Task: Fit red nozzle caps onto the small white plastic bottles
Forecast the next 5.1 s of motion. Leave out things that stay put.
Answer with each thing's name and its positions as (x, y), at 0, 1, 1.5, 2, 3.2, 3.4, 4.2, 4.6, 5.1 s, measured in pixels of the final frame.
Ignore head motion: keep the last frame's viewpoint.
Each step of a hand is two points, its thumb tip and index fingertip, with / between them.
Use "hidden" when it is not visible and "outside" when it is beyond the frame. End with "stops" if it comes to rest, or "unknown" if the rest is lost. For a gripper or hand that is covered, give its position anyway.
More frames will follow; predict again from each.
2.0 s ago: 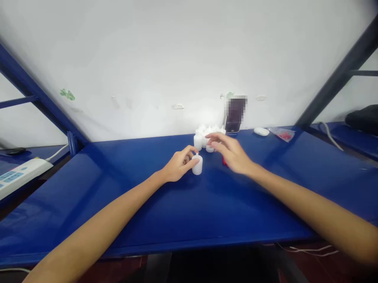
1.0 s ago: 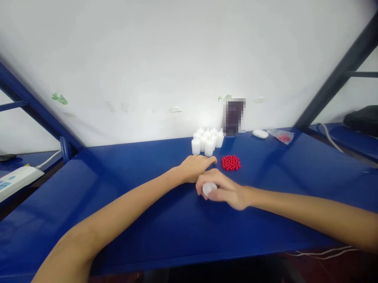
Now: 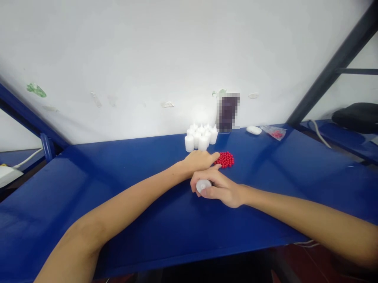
white plastic nozzle bottle: (204, 186) (204, 188) (204, 187) (210, 174) (208, 182) (209, 184) (193, 180) (185, 178) (187, 177)
white plastic nozzle top: hidden hidden hidden hidden hidden hidden (161, 158) (157, 169) (157, 169)
left hand: (220, 166)/(213, 162) (218, 164)/(213, 163) (221, 163)/(214, 163) (198, 158)/(185, 170) (201, 187)/(192, 192) (201, 187)/(192, 193) (159, 159)/(146, 165) (160, 164)/(146, 173) (180, 178)/(167, 184)
right hand: (199, 194)/(197, 195) (199, 196)/(196, 196) (199, 196)/(196, 197) (205, 178)/(203, 180) (195, 189)/(209, 191) (195, 189)/(207, 194) (181, 172)/(185, 183) (179, 168)/(185, 181) (184, 167)/(185, 183)

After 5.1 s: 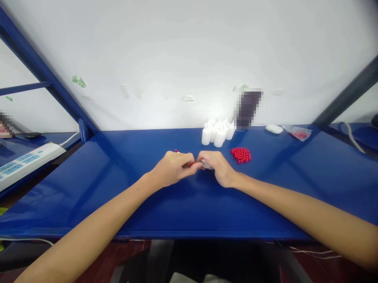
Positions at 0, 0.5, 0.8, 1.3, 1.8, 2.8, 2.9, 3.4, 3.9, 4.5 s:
white plastic nozzle top: hidden hidden hidden hidden (201, 167) (178, 151) stops
red nozzle cap: hidden (197, 169) (197, 168) (196, 165) (195, 162) hidden hidden (179, 146) stops
left hand: (199, 165)/(187, 169) (205, 173)/(194, 173) (203, 173)/(196, 173) (202, 173)/(196, 173) (197, 165)/(194, 167) (179, 142)/(170, 152) (180, 143)/(171, 153) (207, 170)/(204, 167) (203, 172)/(206, 169) (203, 171)/(208, 168)
right hand: (205, 155)/(203, 170) (197, 172)/(205, 177) (198, 171)/(205, 176) (200, 173)/(200, 172) (202, 157)/(200, 169) (205, 154)/(210, 172) (205, 152)/(209, 171) (202, 164)/(197, 163) (203, 168)/(203, 170) (204, 167)/(199, 168)

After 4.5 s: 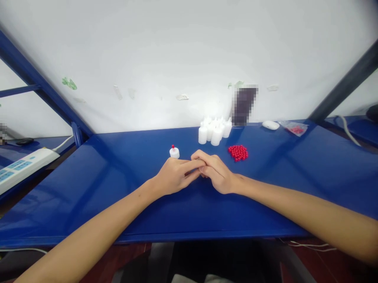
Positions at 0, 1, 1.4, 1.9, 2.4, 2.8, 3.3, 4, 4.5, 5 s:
white plastic nozzle bottle: hidden (199, 169) (207, 182) (202, 219) (200, 212) (199, 207) (203, 207) (202, 155) (199, 159) (208, 156)
left hand: (199, 171)/(204, 167) (174, 143)/(170, 143) (196, 158)/(197, 159) (249, 165)/(235, 159) (246, 162)/(233, 160) (248, 161)/(231, 162) (241, 163)/(230, 165) (193, 176)/(181, 181) (194, 175)/(184, 178) (194, 174)/(183, 177)
right hand: (200, 166)/(195, 168) (194, 172)/(204, 174) (198, 183)/(204, 188) (196, 215)/(206, 211) (198, 208)/(205, 208) (195, 204)/(203, 204) (199, 206)/(199, 204) (197, 157)/(193, 155) (192, 161)/(193, 160) (199, 150)/(204, 154)

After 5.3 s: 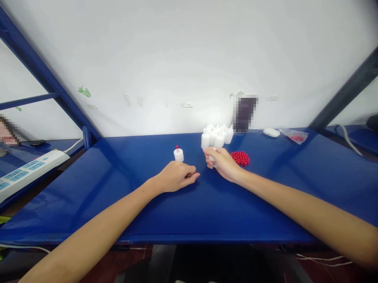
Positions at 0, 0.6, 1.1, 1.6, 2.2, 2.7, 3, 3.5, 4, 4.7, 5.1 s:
white plastic nozzle bottle: (212, 159) (204, 171) (204, 171) (204, 173) hidden hidden hidden (203, 163) (201, 163) (201, 170) (193, 161)
red nozzle cap: hidden hidden (196, 168) hidden hidden (173, 146) (173, 144) (175, 144) stops
left hand: (198, 176)/(186, 180) (198, 173)/(189, 178) (196, 171)/(186, 178) (196, 176)/(189, 180) (198, 177)/(192, 178) (177, 146)/(171, 158) (177, 143)/(167, 153) (177, 142)/(169, 157) (202, 172)/(189, 172) (200, 174)/(193, 175) (197, 173)/(198, 171)
right hand: (203, 151)/(209, 160) (198, 177)/(194, 176) (199, 174)/(196, 177) (196, 178)/(201, 181) (199, 176)/(205, 182) (203, 161)/(195, 153) (204, 168)/(192, 162) (203, 166)/(192, 158) (199, 164)/(188, 159) (197, 175)/(199, 180) (196, 173)/(198, 178)

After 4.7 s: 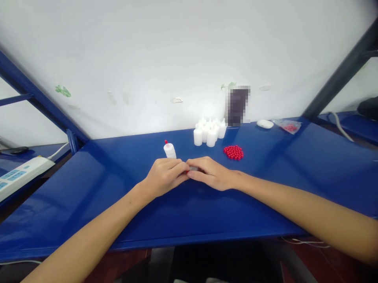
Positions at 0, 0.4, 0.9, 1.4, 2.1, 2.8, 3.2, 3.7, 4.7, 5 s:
white plastic nozzle bottle: (193, 168) (184, 159) (173, 149) (163, 140) (167, 139) (161, 142) stops
white plastic nozzle top: (171, 158) (171, 158) (171, 158) (171, 158) (171, 158) (164, 153) stops
white plastic nozzle bottle: hidden hidden hidden (211, 139) (211, 139) (211, 139) (207, 144) (194, 180) (197, 190) (196, 189)
left hand: (192, 173)/(185, 174) (190, 171)/(191, 170) (189, 172)/(196, 166) (159, 136)/(162, 136) (165, 137)/(169, 136) (161, 137)/(163, 134) (149, 137)/(149, 129) (180, 159)/(185, 162) (229, 155)/(225, 148) (232, 154)/(224, 149)
right hand: (188, 175)/(191, 179) (188, 172)/(191, 177) (189, 171)/(188, 169) (191, 173)/(188, 167) (192, 166)/(195, 169) (218, 134)/(218, 134) (209, 142)/(209, 136) (193, 187)/(191, 184) (192, 194)/(192, 194) (191, 192)/(191, 192)

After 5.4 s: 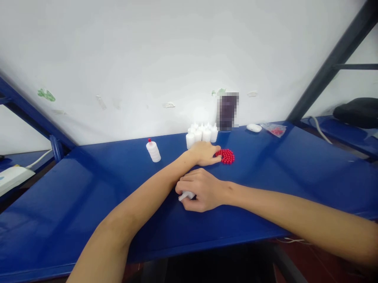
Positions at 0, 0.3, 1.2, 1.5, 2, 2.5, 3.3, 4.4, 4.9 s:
white plastic nozzle bottle: (187, 195) (187, 194) (187, 194) (188, 194) (191, 190) (189, 173) hidden hidden (182, 169)
left hand: (223, 157)/(214, 154) (221, 157)/(213, 155) (222, 155)/(214, 155) (222, 156)/(213, 157) (192, 152)/(180, 162) (181, 167)/(171, 178) (184, 179)/(176, 186) (188, 184)/(178, 188) (179, 171)/(167, 181)
right hand: (183, 198)/(183, 198) (183, 198)/(183, 198) (182, 197)/(183, 198) (182, 197)/(183, 197) (186, 191)/(186, 193) (183, 173)/(188, 178) (183, 175)/(195, 183) (185, 183)/(194, 185) (184, 166)/(182, 157)

